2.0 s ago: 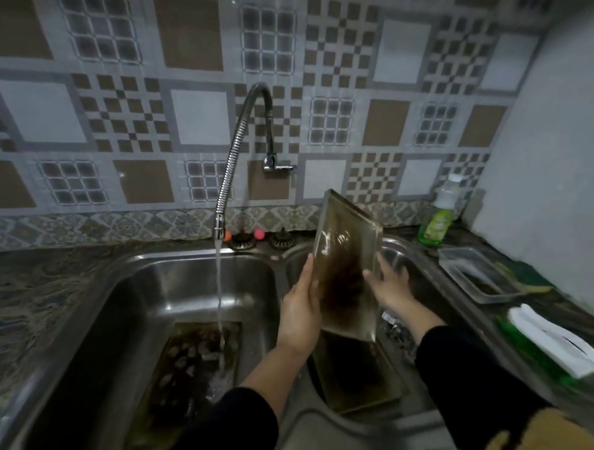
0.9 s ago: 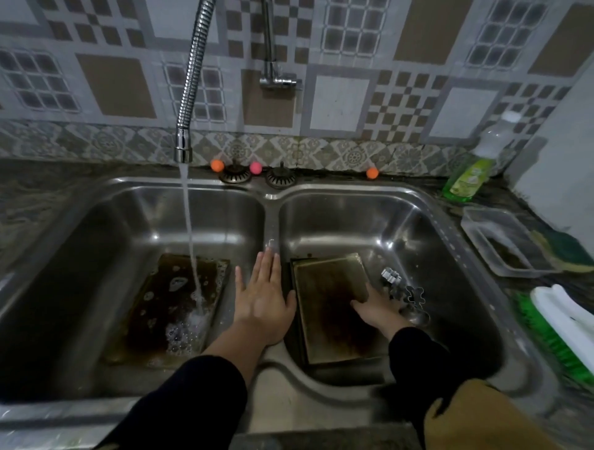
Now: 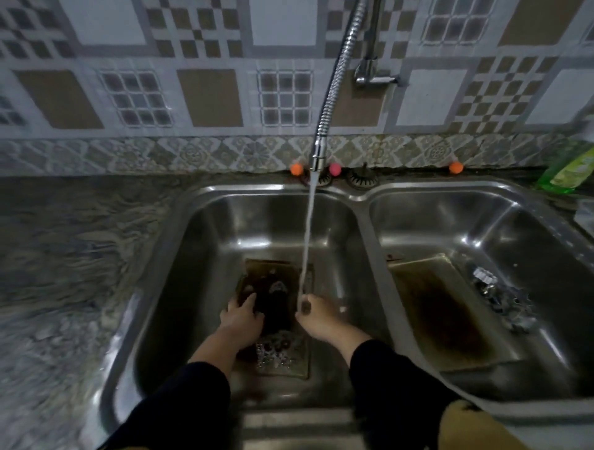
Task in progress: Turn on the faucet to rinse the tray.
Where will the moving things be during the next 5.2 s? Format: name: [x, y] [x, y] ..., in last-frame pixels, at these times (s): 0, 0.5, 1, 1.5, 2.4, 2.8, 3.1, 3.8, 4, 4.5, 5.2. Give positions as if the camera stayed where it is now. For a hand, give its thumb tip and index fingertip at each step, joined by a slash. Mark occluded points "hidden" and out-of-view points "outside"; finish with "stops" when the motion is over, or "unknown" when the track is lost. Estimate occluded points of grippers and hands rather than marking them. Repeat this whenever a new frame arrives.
burnt golden baking tray: [276, 315] [270, 311] [282, 293] [309, 290] [287, 265] [292, 257] [293, 236] [353, 195] [367, 170] [472, 159] [446, 302]
left hand: [261, 312]/[252, 291] [272, 323]/[254, 297] [304, 300]/[288, 278] [300, 245]/[287, 226] [241, 233]/[232, 204] [279, 260]/[281, 222] [311, 257]/[316, 224] [346, 259]/[329, 210] [341, 241]/[364, 205] [440, 190]/[435, 129] [417, 305]/[390, 264]
right hand: [295, 312]/[293, 301] [290, 303]/[301, 285] [302, 261]/[305, 251] [337, 243]/[341, 223] [334, 228]/[343, 204] [285, 196]/[339, 178] [324, 184]/[362, 157] [427, 138]/[442, 118] [451, 103]/[454, 103] [498, 149]/[521, 108] [476, 297]/[487, 272]

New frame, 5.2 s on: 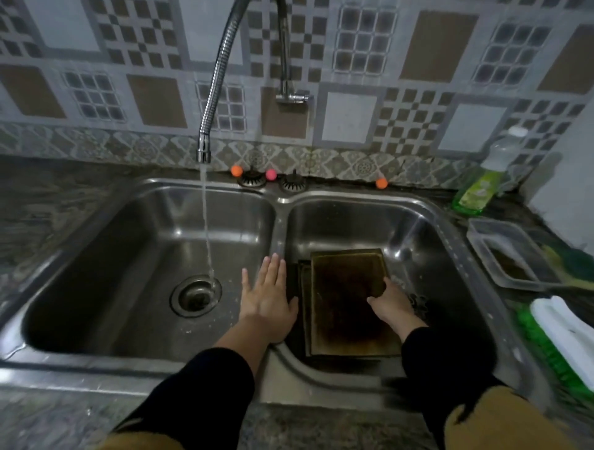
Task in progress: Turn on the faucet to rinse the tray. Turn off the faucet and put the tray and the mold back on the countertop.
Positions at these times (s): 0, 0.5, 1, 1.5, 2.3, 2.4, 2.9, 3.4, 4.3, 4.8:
burnt golden baking tray: [351, 302] [340, 306] [337, 290] stops
bunch of metal cookie molds: [418, 303] [418, 303] [418, 303] [418, 303] [418, 303] [418, 303] [418, 303] [403, 301] [394, 301] [360, 271]
flexible chrome faucet spout: [219, 70] [219, 70] [226, 46] [231, 22] [231, 17] [229, 18] [248, 112] stops
chrome faucet lever: [308, 100] [308, 100] [308, 100] [310, 99] [312, 87] stops
left hand: [296, 292]/[282, 255] [300, 293]/[282, 255] [233, 140]/[223, 97] [226, 90]/[212, 45] [239, 101]/[226, 61] [239, 108]/[218, 60] [349, 202]/[354, 175] [404, 308]/[402, 274] [395, 310]/[397, 283] [374, 291]/[357, 257]
right hand: [369, 297]/[387, 276] [352, 301]/[366, 278] [311, 177]/[312, 157] [312, 109]/[308, 98] [315, 73]/[316, 71] [314, 86]/[315, 84] [386, 192]/[386, 188] [408, 310]/[418, 292] [400, 315]/[409, 289] [380, 282]/[376, 255]

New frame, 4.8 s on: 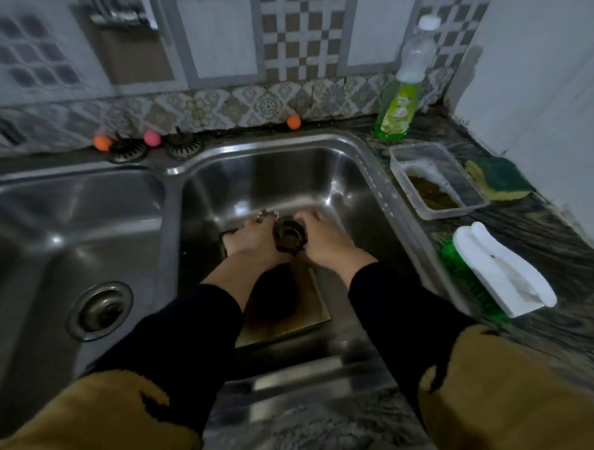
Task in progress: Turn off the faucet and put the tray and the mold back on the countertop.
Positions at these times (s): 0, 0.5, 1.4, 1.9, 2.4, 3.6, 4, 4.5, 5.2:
burnt golden baking tray: [277, 289] [277, 289] [275, 271] [261, 206] [219, 138] hidden hidden hidden hidden
bunch of metal cookie molds: [286, 233] [271, 274] [272, 265] [260, 204] [210, 149] hidden hidden hidden hidden
left hand: [298, 256]/[276, 220] [251, 273]/[243, 246] [289, 277]/[239, 247] [284, 223]/[232, 183] [258, 172]/[196, 125] [134, 142]/outside [35, 321]/outside outside unknown
right hand: [303, 245]/[295, 213] [273, 266]/[286, 237] [286, 246]/[299, 233] [287, 188]/[289, 166] [249, 128]/[256, 88] [70, 37]/outside [19, 191]/[86, 29] outside unknown

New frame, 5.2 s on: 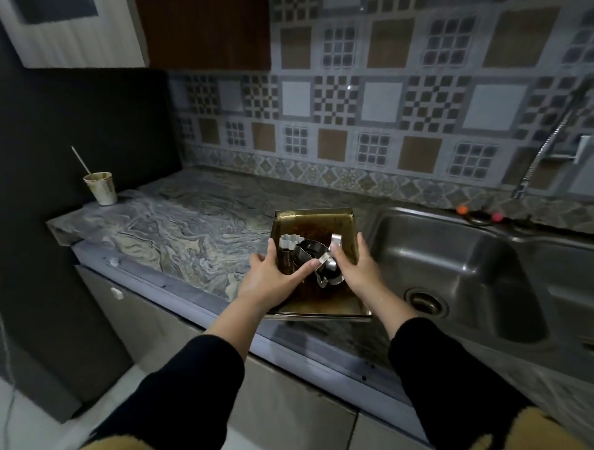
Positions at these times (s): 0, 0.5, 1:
burnt golden baking tray: [317, 264] [311, 227] [330, 194]
bunch of metal cookie molds: [314, 257] [307, 222] [328, 190]
left hand: [318, 261]/[271, 236] [309, 219]/[278, 207] [330, 186]/[307, 180]
right hand: [331, 241]/[359, 230] [324, 209]/[348, 206] [338, 179]/[358, 180]

